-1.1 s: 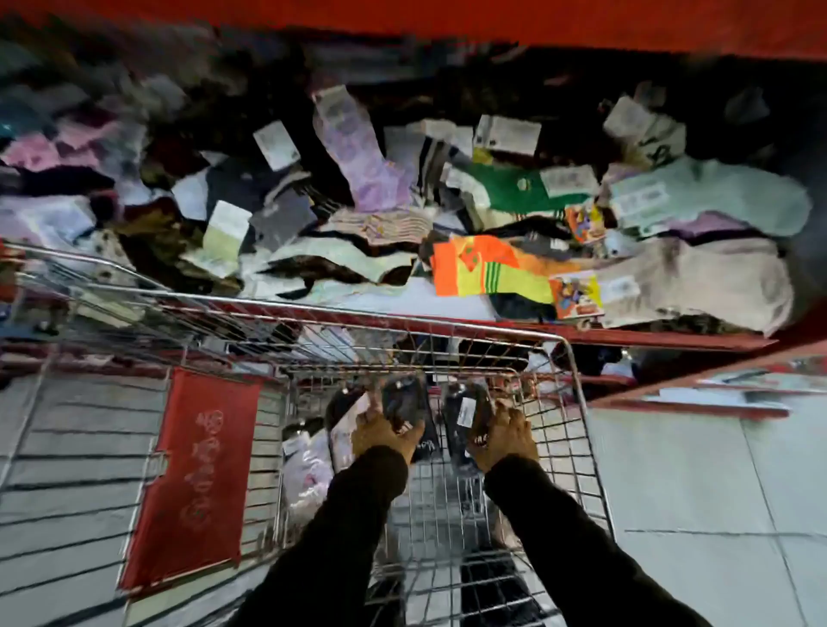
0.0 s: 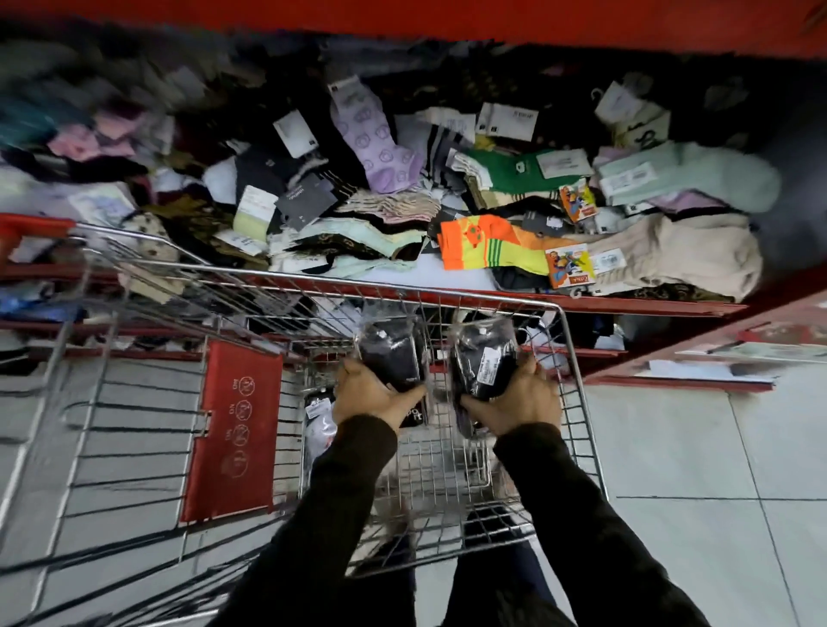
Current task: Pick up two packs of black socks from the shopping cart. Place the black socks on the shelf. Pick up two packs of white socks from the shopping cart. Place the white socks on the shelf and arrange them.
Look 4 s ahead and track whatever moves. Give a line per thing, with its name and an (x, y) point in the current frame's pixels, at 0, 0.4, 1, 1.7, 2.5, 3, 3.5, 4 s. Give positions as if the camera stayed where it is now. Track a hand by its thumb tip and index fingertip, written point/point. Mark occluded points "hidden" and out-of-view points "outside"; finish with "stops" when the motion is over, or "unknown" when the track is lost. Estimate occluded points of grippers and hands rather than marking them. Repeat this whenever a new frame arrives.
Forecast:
black Adidas sock pack: (392, 363) (366, 172) outside outside stops
black Nike sock pack: (485, 372) (532, 203) outside outside stops
white Reebok sock pack with price sticker: (319, 427) (319, 427) (319, 427) (319, 427) (326, 412) (325, 408) (292, 326) outside
white Reebok sock pack: (368, 399) (368, 399) (368, 399) (368, 399) (361, 385) (378, 390) (399, 347) outside
left hand: (438, 383)/(365, 368) (424, 220)/(294, 141) outside (364, 139)/(344, 85) (350, 424)/(309, 418) (349, 421)/(300, 408) (338, 362)/(265, 319) (203, 38)/outside
right hand: (461, 392)/(538, 351) (487, 248)/(599, 175) outside (484, 163)/(530, 117) (352, 416)/(374, 390) (368, 418)/(402, 382) (380, 382)/(442, 316) (334, 88)/outside

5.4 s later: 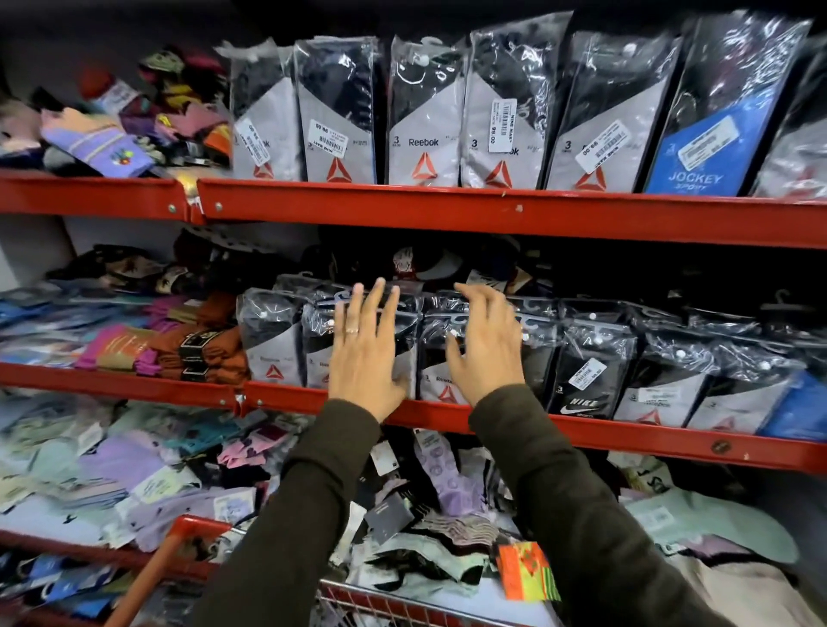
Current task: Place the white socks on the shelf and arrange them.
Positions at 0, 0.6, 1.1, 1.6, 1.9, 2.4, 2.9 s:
left hand: (401, 368)/(389, 285) (393, 366)/(411, 301) (396, 370)/(413, 302) (489, 378)/(478, 287) (544, 379)/(545, 298) (526, 371)/(541, 309) (531, 368)/(541, 309)
right hand: (450, 334)/(463, 285) (456, 364)/(439, 308) (445, 361)/(439, 304) (524, 364)/(547, 279) (572, 385)/(587, 303) (579, 380)/(583, 310) (579, 378)/(582, 314)

